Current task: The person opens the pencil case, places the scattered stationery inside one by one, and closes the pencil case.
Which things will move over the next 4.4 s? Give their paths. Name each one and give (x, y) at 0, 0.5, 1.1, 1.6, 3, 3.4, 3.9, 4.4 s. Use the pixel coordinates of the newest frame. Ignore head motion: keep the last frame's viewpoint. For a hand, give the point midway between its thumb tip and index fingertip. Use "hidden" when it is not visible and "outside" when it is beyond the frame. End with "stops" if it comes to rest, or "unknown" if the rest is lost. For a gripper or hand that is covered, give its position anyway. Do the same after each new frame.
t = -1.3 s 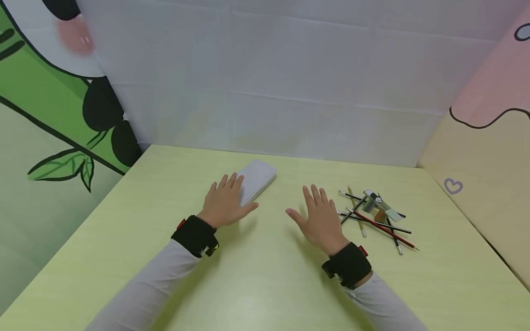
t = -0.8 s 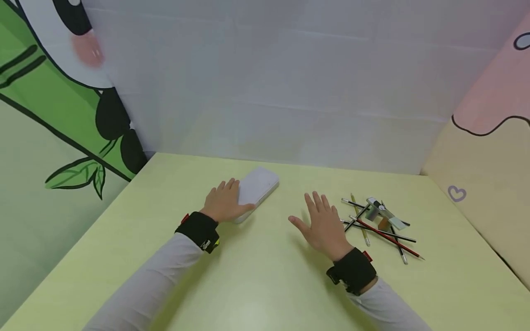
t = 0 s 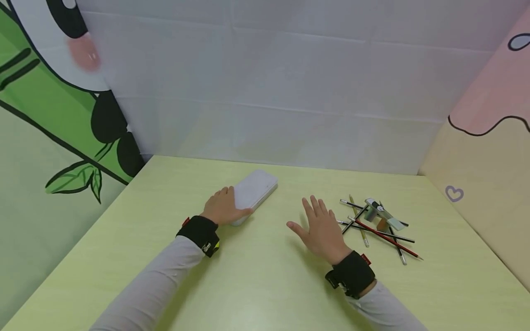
white plastic pencil case: (253, 194) (253, 193) (254, 194) (258, 194) (280, 184) (286, 190) (289, 192) (296, 197)
left hand: (234, 200) (235, 203) (237, 207) (242, 204) (261, 197) (264, 201) (266, 204) (271, 207)

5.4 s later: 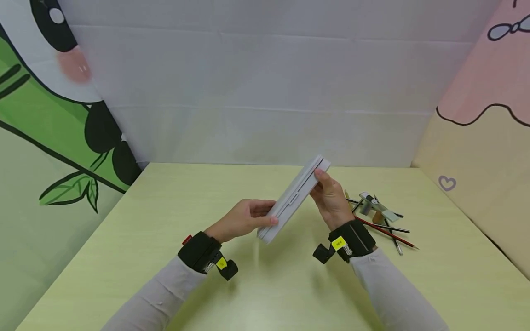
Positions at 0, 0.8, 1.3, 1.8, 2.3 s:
left hand: (272, 212) (268, 210) (268, 210) (265, 210) (260, 209)

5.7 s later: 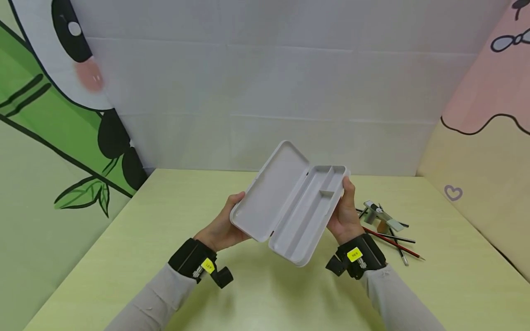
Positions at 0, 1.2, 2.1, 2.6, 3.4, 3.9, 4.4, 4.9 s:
white plastic pencil case: (291, 204) (294, 197) (300, 183) (296, 180) (287, 185) (284, 198) (285, 204) (283, 205)
left hand: (250, 195) (248, 185) (258, 191) (251, 185) (238, 180) (233, 182) (239, 183) (240, 183)
right hand: (326, 174) (329, 171) (335, 164) (335, 163) (344, 149) (319, 165) (313, 175) (312, 181)

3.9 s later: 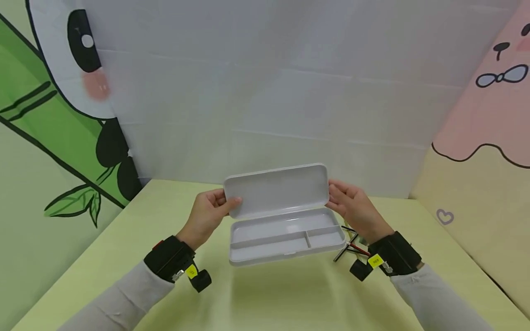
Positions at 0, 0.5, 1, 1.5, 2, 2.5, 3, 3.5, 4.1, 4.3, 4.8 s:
white plastic pencil case: (282, 214) (283, 220) (281, 221) (277, 217) (273, 221) (272, 226) (272, 229) (273, 229) (274, 229) (274, 228) (272, 234)
left hand: (234, 196) (239, 198) (240, 198) (240, 196) (239, 201) (239, 205) stops
right hand: (319, 184) (312, 193) (310, 199) (302, 199) (297, 203) (295, 207) (294, 210) (295, 211) (296, 214) (297, 212) (304, 212)

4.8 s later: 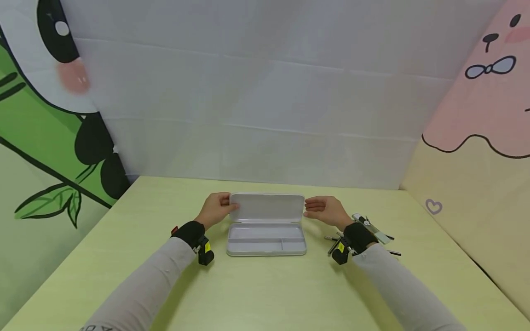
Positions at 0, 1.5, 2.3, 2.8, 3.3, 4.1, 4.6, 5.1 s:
ruler with black and white label: (373, 230) (373, 230) (377, 243) (377, 243) (373, 234) (352, 233) (341, 232) (331, 233)
right hand: (297, 207) (347, 217) (360, 233) (360, 235) (355, 229) (334, 226) (323, 226) (313, 227)

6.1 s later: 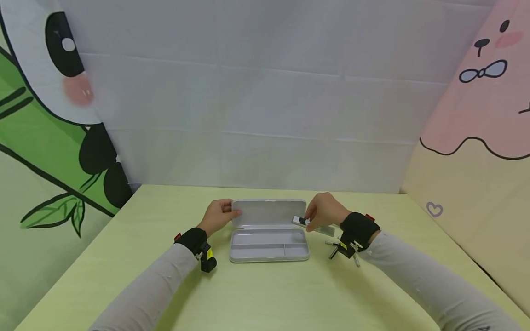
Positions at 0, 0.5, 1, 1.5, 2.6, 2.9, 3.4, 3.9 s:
ruler with black and white label: (314, 226) (308, 224) (301, 225) (294, 226) (277, 237) (272, 240) (269, 246) (267, 249)
right hand: (299, 224) (294, 224) (288, 224) (280, 226) (263, 238) (259, 241) (256, 247) (252, 250)

